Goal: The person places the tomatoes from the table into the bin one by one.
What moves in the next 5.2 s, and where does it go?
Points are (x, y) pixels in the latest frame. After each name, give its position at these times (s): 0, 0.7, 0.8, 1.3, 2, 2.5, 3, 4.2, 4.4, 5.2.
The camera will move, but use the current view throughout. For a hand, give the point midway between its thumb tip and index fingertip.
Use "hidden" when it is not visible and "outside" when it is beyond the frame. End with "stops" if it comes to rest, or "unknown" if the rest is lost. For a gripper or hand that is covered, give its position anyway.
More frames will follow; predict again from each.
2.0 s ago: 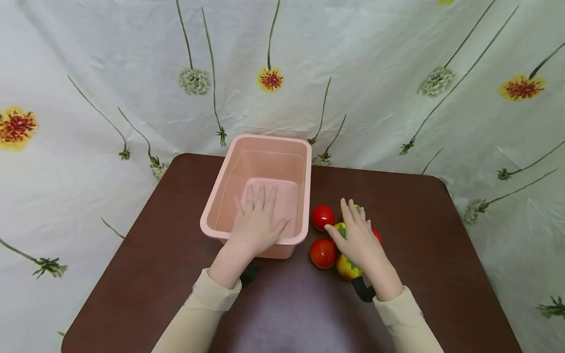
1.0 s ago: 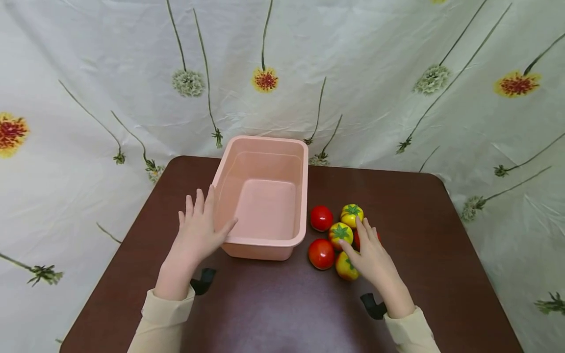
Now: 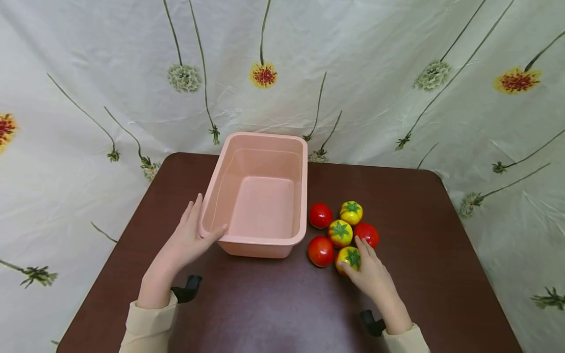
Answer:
red tomato with yellow top and green stem: (349, 261) (348, 262) (347, 262) (347, 263) (351, 253) (347, 215) (320, 189) (280, 220) (281, 225) (255, 235)
left hand: (202, 208) (206, 210) (206, 210) (206, 211) (206, 211) (208, 214) (211, 216) unknown
right hand: (337, 249) (336, 258) (336, 258) (336, 260) (341, 249) (336, 213) (311, 187) (268, 218) (270, 223) (282, 196)

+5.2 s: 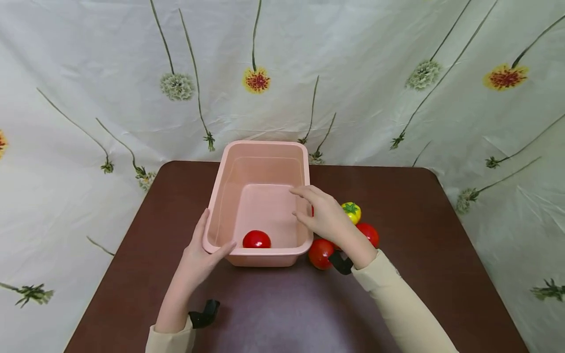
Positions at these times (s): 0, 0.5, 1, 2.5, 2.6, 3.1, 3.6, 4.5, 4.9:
red tomato: (368, 235) (368, 235) (368, 235) (368, 235) (368, 235) (364, 235) (363, 234) (372, 222) (359, 206)
right hand: (281, 201) (307, 197) (340, 208) (354, 232) (354, 233) (353, 233) (351, 234) (358, 219) (345, 203)

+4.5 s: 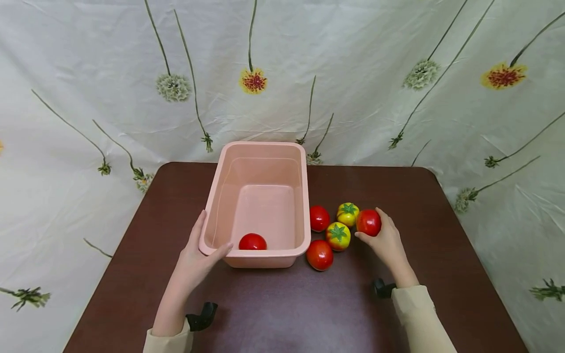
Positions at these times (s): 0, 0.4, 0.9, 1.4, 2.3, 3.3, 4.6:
red tomato: (369, 224) (356, 207) (337, 192) (316, 188) (283, 204) (279, 226) (280, 240)
right hand: (356, 220) (343, 204) (323, 189) (300, 185) (268, 202) (267, 226) (299, 189)

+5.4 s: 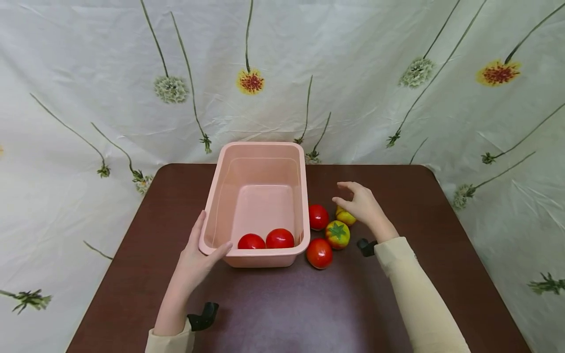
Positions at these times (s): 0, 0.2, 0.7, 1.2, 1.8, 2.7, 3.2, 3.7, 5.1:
red tomato with yellow top and green stem: (346, 215) (346, 215) (346, 215) (346, 212) (346, 211) (347, 200) (336, 187) (323, 177) (279, 191)
right hand: (324, 192) (328, 195) (334, 202) (334, 205) (333, 207) (335, 193) (325, 180) (312, 170) (262, 189)

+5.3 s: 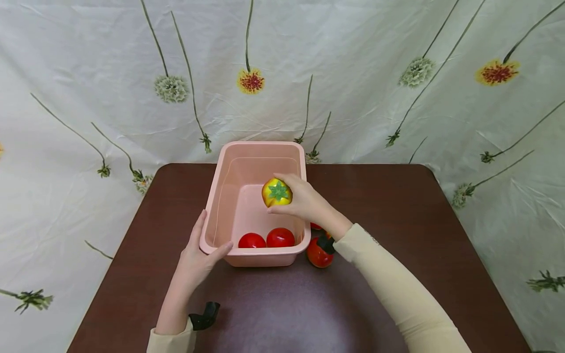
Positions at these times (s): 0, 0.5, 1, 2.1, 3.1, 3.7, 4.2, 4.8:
right hand: (260, 192) (257, 200) (259, 205) (269, 193) (317, 200) (322, 213) (322, 222) (322, 226)

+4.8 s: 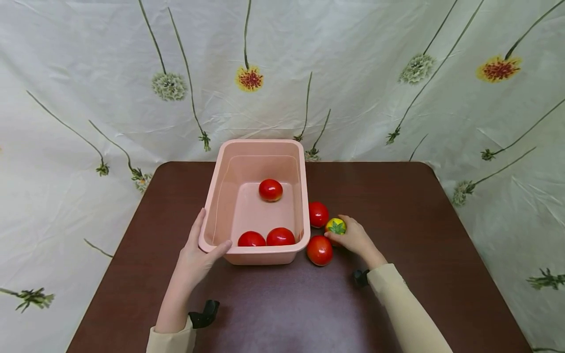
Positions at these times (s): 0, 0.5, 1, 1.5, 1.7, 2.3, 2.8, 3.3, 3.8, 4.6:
red tomato with yellow top and green stem: (336, 230) (337, 230) (342, 224) (340, 208) (337, 201) (325, 184) (309, 178) (293, 182) (281, 190) (277, 205)
right hand: (322, 224) (322, 224) (327, 216) (325, 201) (322, 193) (310, 176) (295, 169) (277, 175) (264, 185) (260, 204)

